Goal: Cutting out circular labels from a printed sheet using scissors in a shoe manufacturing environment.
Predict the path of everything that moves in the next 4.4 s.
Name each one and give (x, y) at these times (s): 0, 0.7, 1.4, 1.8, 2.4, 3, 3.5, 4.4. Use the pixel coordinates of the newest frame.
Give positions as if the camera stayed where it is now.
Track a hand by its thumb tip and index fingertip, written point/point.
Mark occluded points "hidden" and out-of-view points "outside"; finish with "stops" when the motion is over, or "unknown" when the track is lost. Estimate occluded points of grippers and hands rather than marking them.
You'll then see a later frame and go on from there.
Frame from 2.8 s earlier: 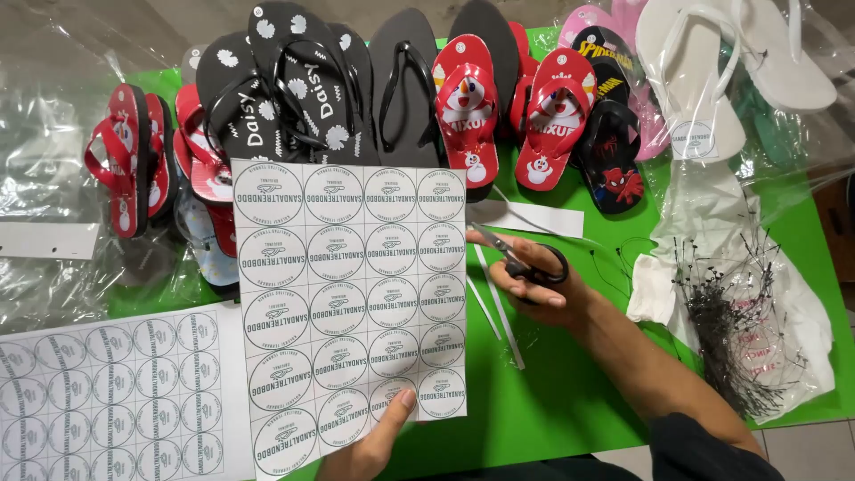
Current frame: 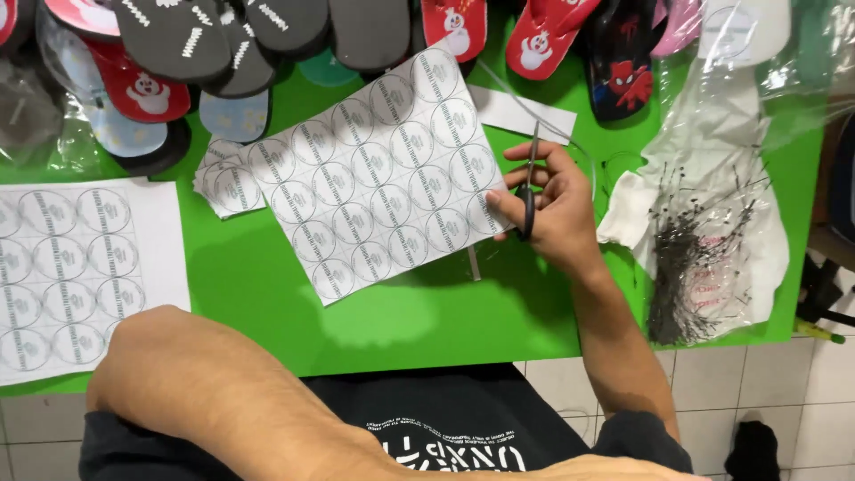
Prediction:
white sheet of printed circular labels: (377, 174) (366, 166) (410, 145) (376, 172) (374, 172) (383, 237) (362, 151) (292, 167)
black-handled scissors: (528, 194) (513, 183) (553, 195) (519, 188) (520, 208) (549, 176) (552, 172) (531, 282)
right hand: (492, 194)/(514, 155) (472, 190)/(499, 153) (498, 183)/(531, 148) (479, 193)/(505, 155) (485, 216)/(505, 181) (508, 183)/(543, 151) (507, 182)/(546, 155) (480, 301)/(516, 259)

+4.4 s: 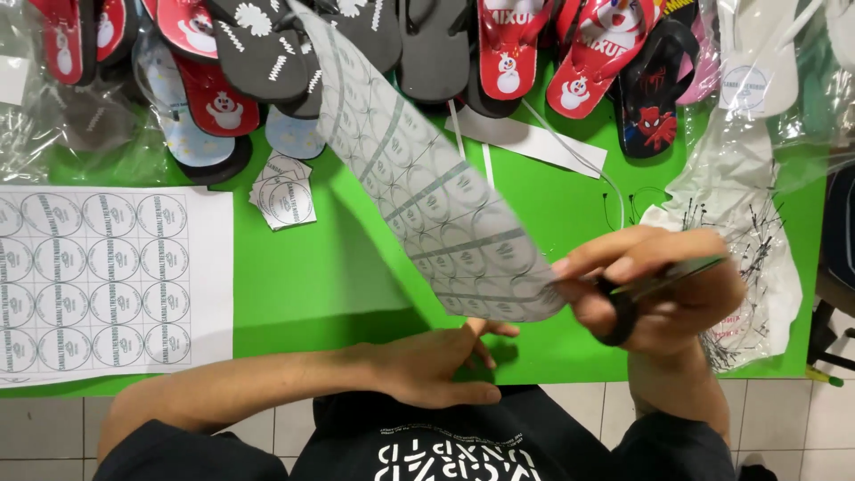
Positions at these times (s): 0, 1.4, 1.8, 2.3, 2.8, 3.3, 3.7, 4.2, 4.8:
white sheet of printed circular labels: (421, 184) (476, 39) (477, 44) (486, 49) stops
black-handled scissors: (641, 289) (487, 258) (483, 243) (484, 235) stops
left hand: (497, 397)/(513, 333) (454, 179)/(453, 186) (460, 185)/(456, 186) (464, 191)/(461, 186) stops
right hand: (591, 305)/(626, 269) (466, 286)/(461, 253) (457, 261)/(459, 226) (460, 254)/(467, 219) stops

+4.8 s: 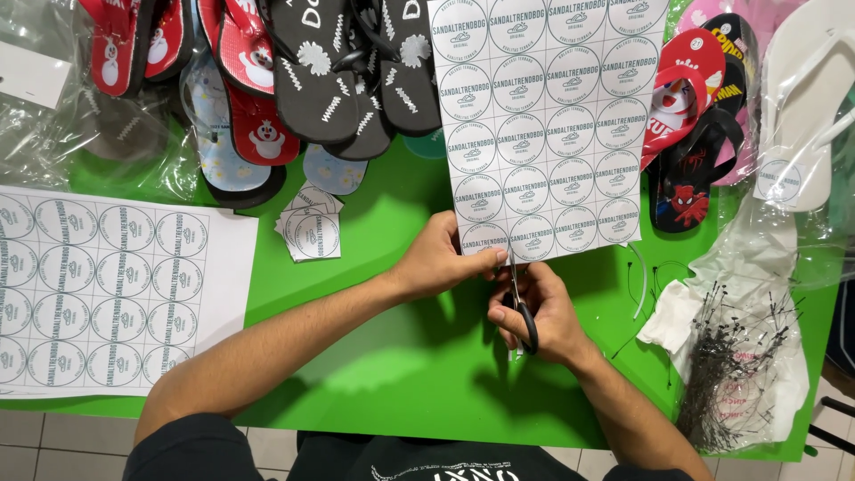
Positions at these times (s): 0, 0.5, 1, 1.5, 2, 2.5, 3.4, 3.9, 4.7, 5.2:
left hand: (505, 258)/(500, 252) (505, 258)/(499, 250) (495, 247)/(491, 242) (476, 250)/(497, 221) (498, 253)/(491, 234) (499, 251)/(489, 226) (496, 253)/(484, 231) (501, 260)/(490, 237) stops
right hand: (491, 313)/(499, 281) (491, 312)/(499, 280) (495, 307)/(505, 274) (500, 302)/(509, 268) (496, 309)/(513, 264) (496, 306)/(512, 252) (496, 305)/(510, 256) (497, 310)/(513, 271) stops

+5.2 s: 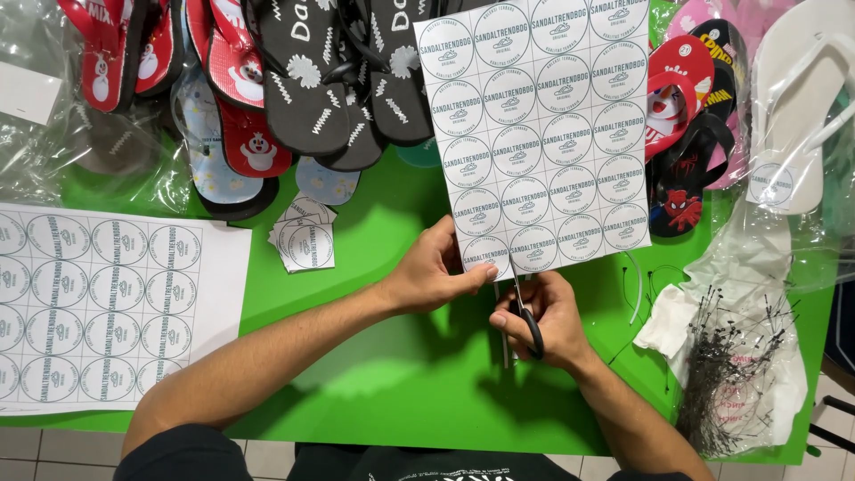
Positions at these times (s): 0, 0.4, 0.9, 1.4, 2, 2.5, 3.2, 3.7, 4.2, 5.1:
white sheet of printed circular labels: (541, 138) (540, 138) (540, 136) (537, 140) (538, 145) (537, 145) (534, 146) (540, 149) (539, 147) (538, 155)
right hand: (491, 317)/(503, 280) (493, 317)/(500, 273) (493, 313)/(502, 275) (489, 314)/(501, 278) (486, 315)/(495, 310) (485, 313)/(497, 306) (486, 314)/(500, 303) (487, 318)/(499, 319) stops

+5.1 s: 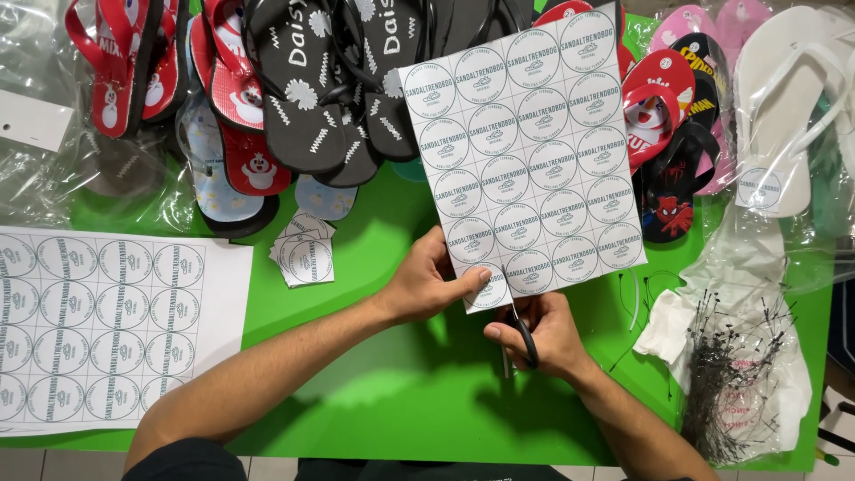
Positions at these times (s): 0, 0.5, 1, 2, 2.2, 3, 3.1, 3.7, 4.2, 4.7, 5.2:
white sheet of printed circular labels: (526, 167) (526, 167) (527, 166) (527, 171) (527, 172) (527, 172) (527, 172) (507, 183) (457, 159) (441, 170) (401, 181)
left hand: (482, 271)/(473, 248) (487, 272)/(479, 247) (485, 272)/(476, 248) (493, 278)/(487, 257) (492, 277)/(486, 254) (493, 276)/(487, 255) (492, 275)/(486, 254) (480, 243)/(470, 258) (456, 254)/(461, 250) (452, 249)/(458, 248) (448, 257)/(469, 275)
right hand: (482, 327)/(496, 329) (484, 326)/(497, 327) (482, 324)/(496, 329) (486, 330)/(501, 332) (487, 330)/(501, 332) (483, 325)/(499, 330) (483, 325)/(499, 330) (478, 331)/(489, 325) (483, 351)/(488, 329) (483, 335)/(486, 319) (480, 344)/(478, 307)

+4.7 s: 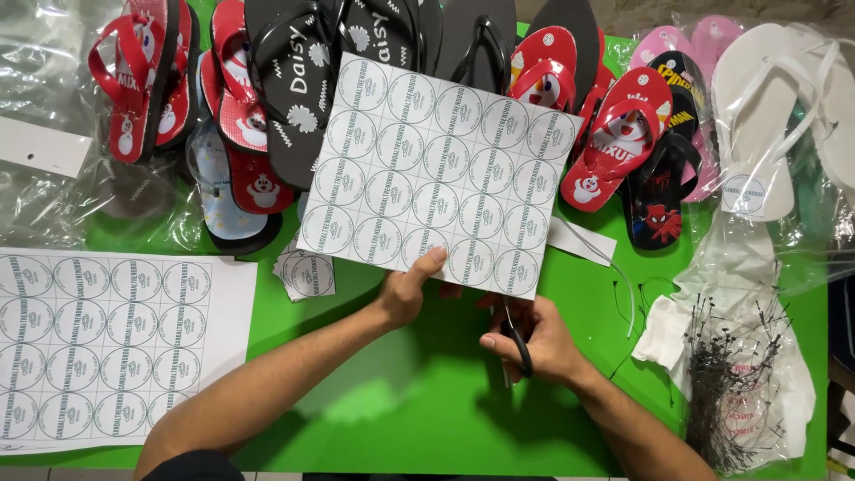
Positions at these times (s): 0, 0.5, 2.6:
white sheet of printed circular labels: (434, 184) (397, 196) (413, 171)
black-handled scissors: (512, 330) (503, 329) (526, 277)
left hand: (447, 259)/(454, 258) (444, 266)/(465, 284) (521, 209)/(507, 238)
right hand: (478, 340)/(481, 325) (476, 349)/(473, 314) (504, 292)/(506, 224)

